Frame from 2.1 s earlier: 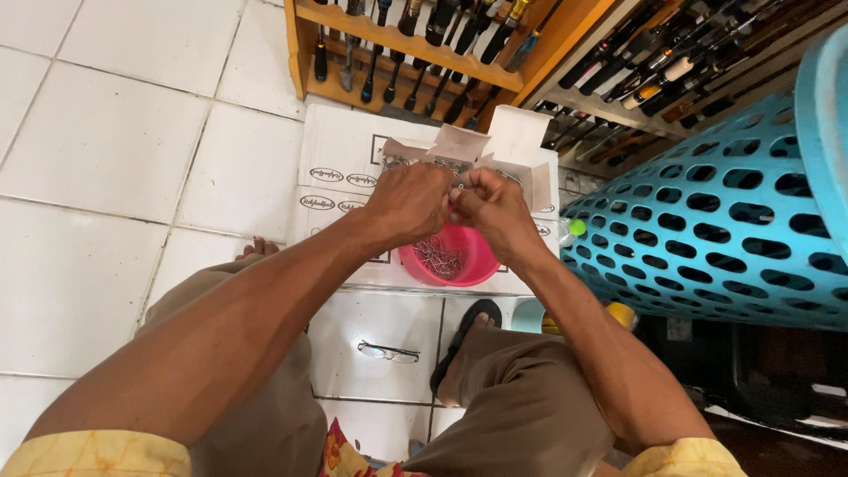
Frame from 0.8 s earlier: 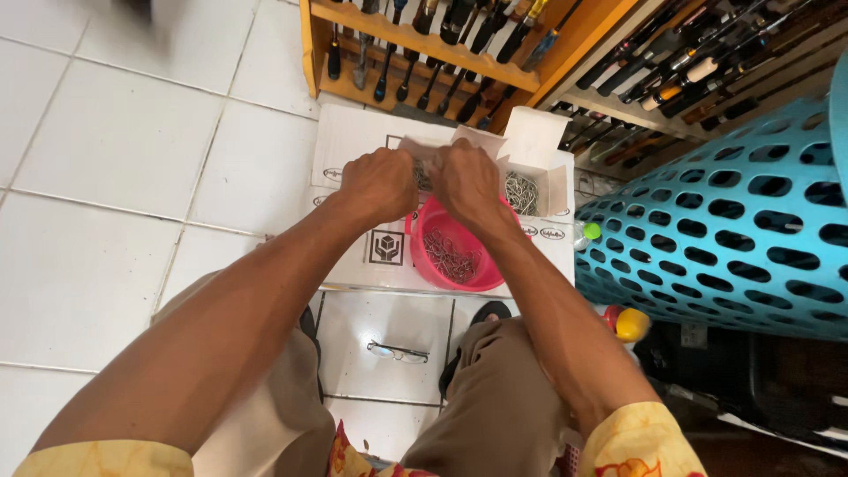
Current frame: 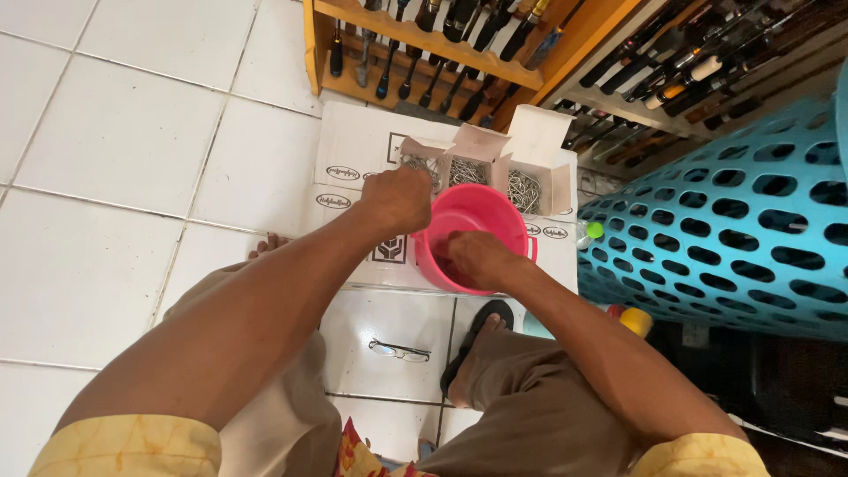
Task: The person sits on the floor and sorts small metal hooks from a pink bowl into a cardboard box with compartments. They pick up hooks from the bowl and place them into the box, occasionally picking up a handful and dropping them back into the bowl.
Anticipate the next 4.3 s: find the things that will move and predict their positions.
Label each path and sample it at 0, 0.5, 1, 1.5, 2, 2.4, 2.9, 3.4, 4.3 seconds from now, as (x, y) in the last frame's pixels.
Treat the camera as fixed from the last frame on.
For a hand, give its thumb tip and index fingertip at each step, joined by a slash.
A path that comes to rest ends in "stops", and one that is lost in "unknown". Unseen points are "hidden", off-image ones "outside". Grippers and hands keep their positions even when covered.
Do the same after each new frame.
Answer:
small metal hook: hidden (479, 241) (497, 223) (497, 219) (491, 201) (479, 197) (448, 174) hidden hidden
left hand: (423, 202)/(411, 207) (438, 186)/(431, 197) (492, 221)/(489, 231) (489, 211)/(491, 225) (484, 146)/(495, 181) (481, 142)/(496, 179) (415, 103)/(430, 129) (427, 125)/(434, 147) (461, 191)/(458, 206)
right hand: (446, 271)/(452, 264) (491, 239)/(481, 245) (502, 219)/(495, 211) (504, 230)/(495, 220) (494, 209)/(495, 205) (481, 205)/(480, 197) (455, 184)/(452, 184) (460, 205)/(454, 205) (475, 238)/(461, 230)

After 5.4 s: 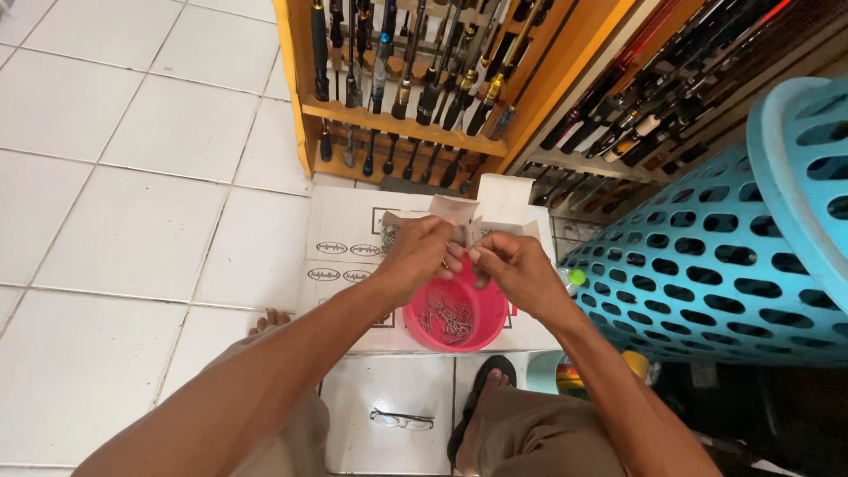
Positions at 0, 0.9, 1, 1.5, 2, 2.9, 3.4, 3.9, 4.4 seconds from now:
small metal hook: (466, 252) (438, 244) (425, 246) (410, 233) hidden hidden hidden hidden hidden
small metal hook: hidden hidden hidden hidden hidden (449, 256) (435, 250) (432, 247) (422, 244)
left hand: (452, 226)/(462, 238) (397, 206)/(402, 212) (390, 205)/(396, 208) (398, 213)/(407, 220) (427, 241)/(432, 254) (421, 230)/(427, 241) (431, 251)/(444, 244) (427, 238)/(441, 234) (392, 230)/(402, 225)
right hand: (471, 252)/(467, 261) (448, 243)/(437, 242) (433, 252)/(427, 251) (419, 247)/(423, 248) (453, 289)/(460, 293) (454, 265)/(447, 262) (441, 264)/(433, 260) (440, 258)/(433, 256) (431, 253)/(430, 252)

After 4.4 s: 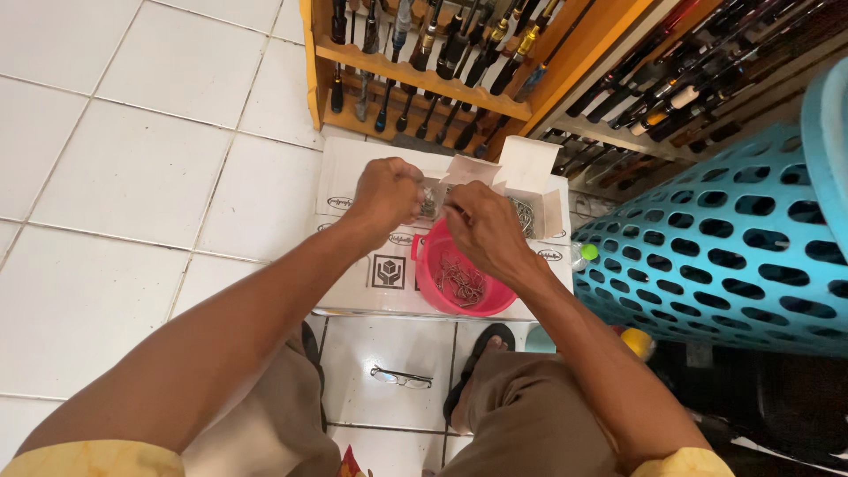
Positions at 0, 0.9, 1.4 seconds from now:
tangled bunch of metal hooks: (460, 284) (453, 278) (450, 258)
left hand: (411, 185)/(421, 182) (420, 227)/(412, 236) (421, 217)/(414, 234)
right hand: (450, 213)/(450, 212) (465, 290)/(473, 292) (470, 266)/(477, 260)

